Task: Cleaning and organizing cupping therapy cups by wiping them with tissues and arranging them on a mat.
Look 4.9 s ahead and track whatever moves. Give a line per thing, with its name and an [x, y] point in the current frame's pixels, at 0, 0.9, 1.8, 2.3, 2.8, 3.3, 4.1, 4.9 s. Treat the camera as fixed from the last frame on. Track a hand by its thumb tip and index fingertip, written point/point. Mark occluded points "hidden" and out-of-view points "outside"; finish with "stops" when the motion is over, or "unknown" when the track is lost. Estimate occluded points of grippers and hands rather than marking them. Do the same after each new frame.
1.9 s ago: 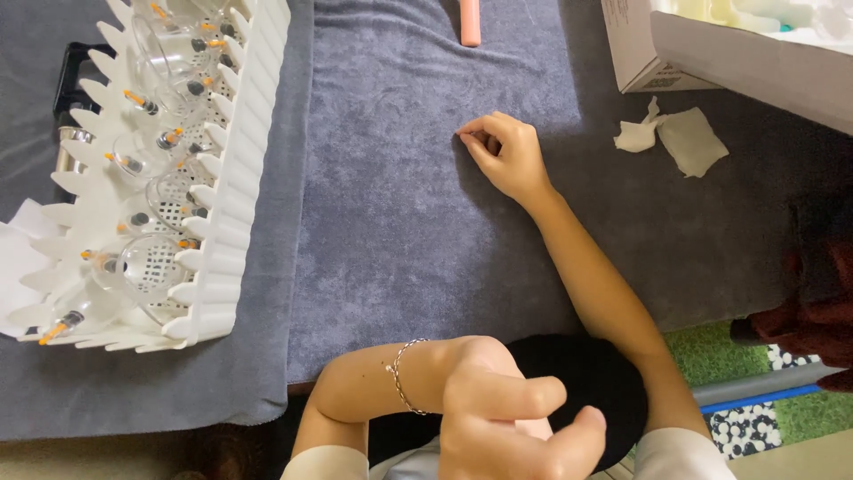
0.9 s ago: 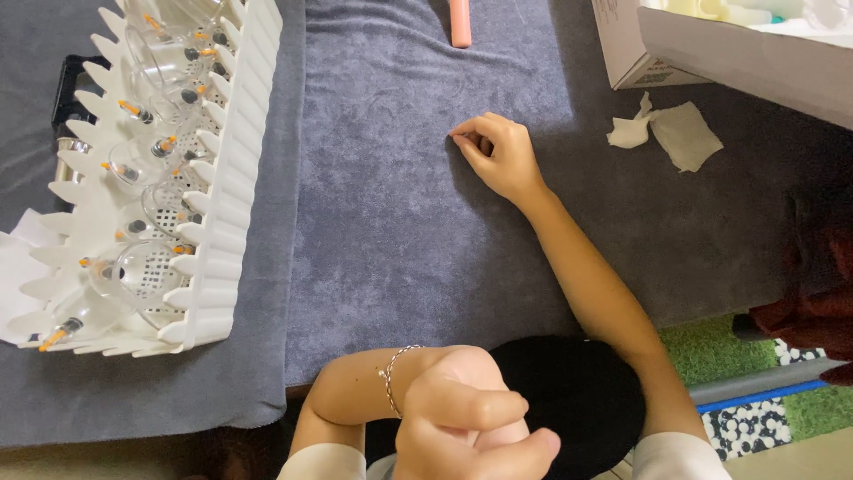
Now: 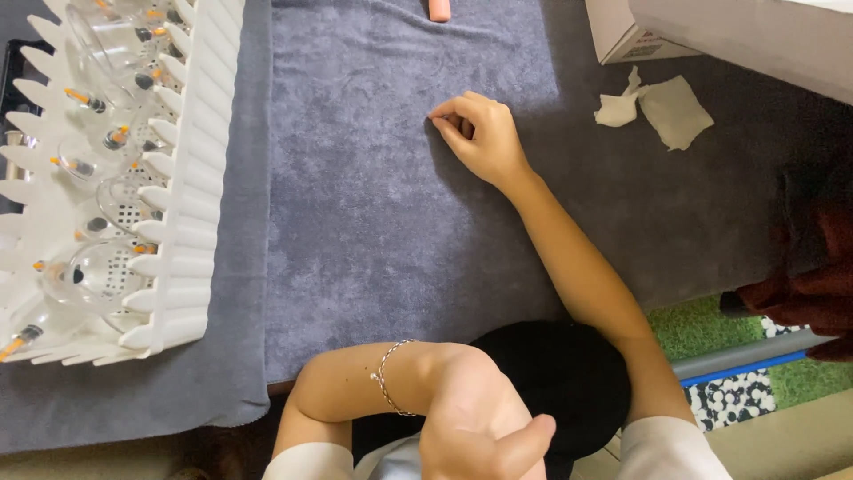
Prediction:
flat white tissue: [674, 112] [674, 112] [696, 95] [664, 86] [696, 78] [654, 60] [662, 58] [632, 68]
crumpled white tissue: [617, 107] [617, 107] [617, 107] [617, 107] [641, 128] [616, 133] hidden hidden
left hand: outside/[520, 465] [633, 464]/[673, 440] [552, 142]/[559, 141] [631, 99]/[632, 99] [610, 93]/[645, 104] [624, 70]/[626, 106] [605, 68]/[646, 66] [613, 88]/[588, 111]
right hand: [440, 125]/[436, 121] [442, 119]/[436, 114] [703, 92]/[712, 78] [662, 96]/[684, 106] [725, 71]/[744, 66] [694, 60]/[645, 66] [659, 73]/[647, 75] [641, 86]/[625, 73]

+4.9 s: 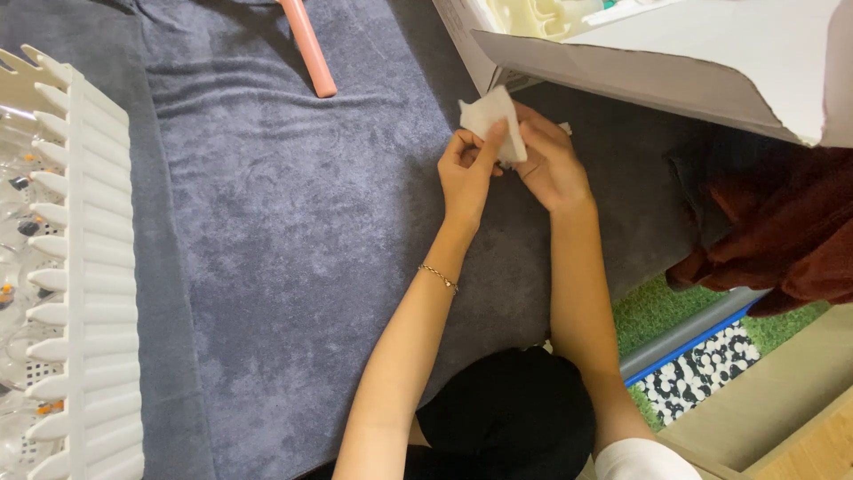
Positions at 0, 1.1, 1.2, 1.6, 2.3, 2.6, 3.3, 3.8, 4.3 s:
flat white tissue: [493, 123] [496, 127] [496, 127] [507, 117] [502, 118] [490, 128] [480, 138] [494, 139] [505, 137]
left hand: [499, 127]/[486, 150] [483, 127]/[494, 136] [475, 126]/[493, 132] [486, 129]/[493, 116] [497, 138]/[491, 114] [476, 128]/[487, 111] [439, 116]/[461, 94] [486, 137]/[466, 103] [497, 136]/[472, 103]
right hand: [522, 120]/[507, 110] [521, 126]/[511, 98] [523, 124]/[511, 97] [534, 115]/[524, 91] [520, 126]/[546, 86] [512, 139]/[509, 98] [496, 138]/[499, 112] [500, 132]/[519, 102] [501, 132]/[515, 103]

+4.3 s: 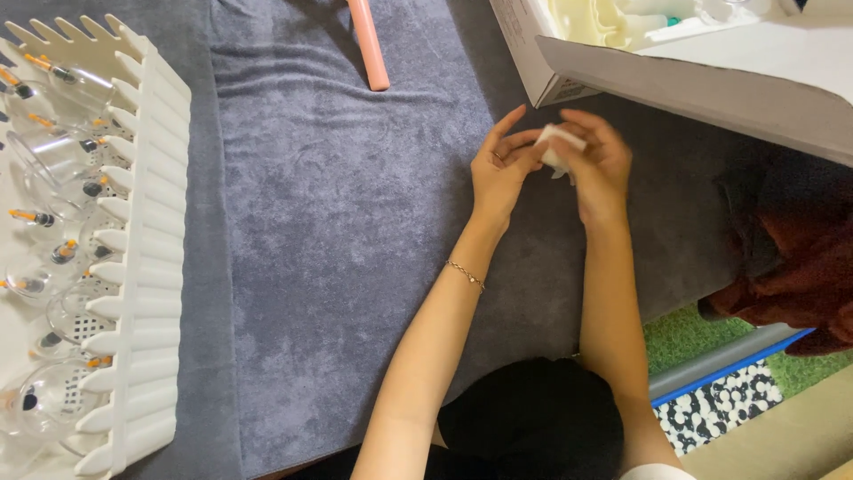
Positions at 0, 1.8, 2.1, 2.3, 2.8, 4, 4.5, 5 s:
flat white tissue: [560, 144] [580, 166] [578, 163] [577, 158] [578, 163] hidden hidden hidden
left hand: [546, 143]/[523, 110] [568, 186]/[571, 159] [555, 168]/[560, 161] [555, 163]/[562, 152] [551, 166]/[565, 154] [552, 168]/[545, 154] [437, 205]/[436, 194] [533, 152]/[529, 141]

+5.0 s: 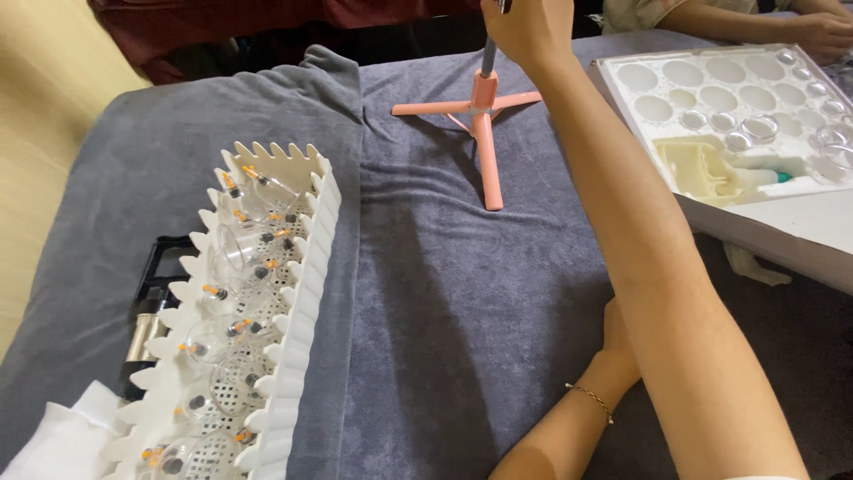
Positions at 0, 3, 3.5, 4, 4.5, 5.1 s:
right hand: outside [565, 245]/[541, 251] [566, 246]/[541, 252] [568, 254]/[551, 235] [586, 269]/[561, 293] [558, 291]/[553, 308]

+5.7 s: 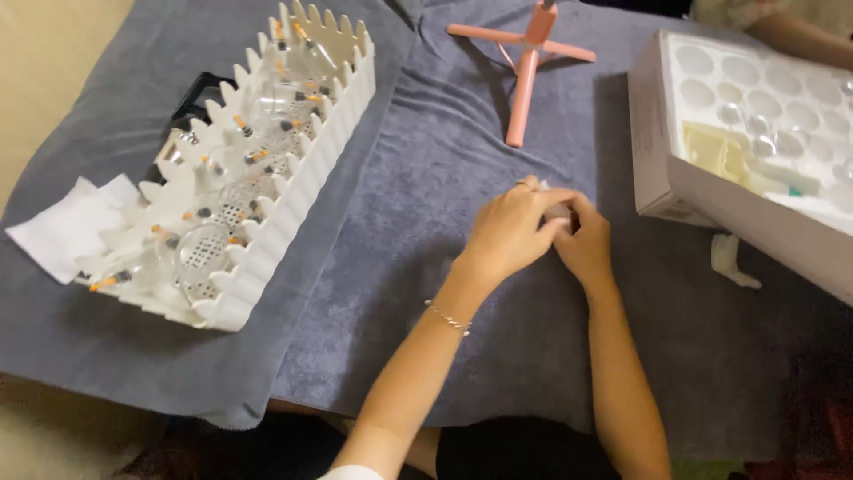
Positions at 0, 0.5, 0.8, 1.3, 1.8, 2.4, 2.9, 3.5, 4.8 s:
flat white tissue: hidden hidden [545, 201] [552, 202] [547, 203] [526, 205] [522, 215] [524, 223] [517, 218]
clear cupping cup with orange valve: [195, 253] [172, 250] [158, 247] [190, 208] [510, 181] [515, 214] [519, 217] [520, 220] [519, 211]
left hand: [561, 227]/[573, 204] [287, 232]/[294, 190] [121, 259]/[169, 198] [195, 251]/[192, 178] [525, 212]/[512, 168] [520, 234]/[522, 195] [514, 237]/[522, 196] [510, 241]/[524, 199] [522, 234]/[512, 187]
right hand: [551, 219]/[556, 197] [562, 222]/[541, 192] [554, 223]/[538, 209] [558, 227]/[542, 214] [552, 217]/[560, 192] [546, 224]/[533, 201] [539, 224]/[531, 211] [532, 232]/[529, 222] [544, 214]/[523, 218]

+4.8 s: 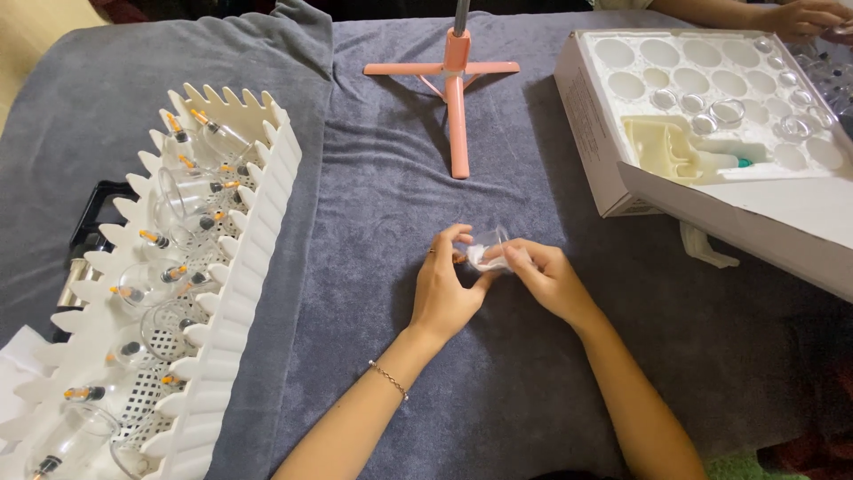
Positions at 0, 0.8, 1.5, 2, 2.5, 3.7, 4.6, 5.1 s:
flat white tissue: [485, 259] [511, 266] [497, 236] [518, 223] [502, 235] [493, 234] stops
clear cupping cup with orange valve: [485, 251] [494, 253] [487, 244] [481, 233] [393, 201] [386, 178] [374, 177] [383, 211]
left hand: [494, 274]/[471, 229] [507, 267]/[484, 244] [500, 267]/[470, 237] [486, 258]/[466, 220] [436, 234]/[421, 215] [380, 212]/[371, 211] [369, 201]/[365, 213] [387, 201]/[373, 218]
right hand: [511, 249]/[491, 256] [535, 251]/[492, 243] [500, 264]/[491, 261] [502, 252]/[505, 229] [499, 259]/[493, 247] [486, 266]/[479, 255] stops

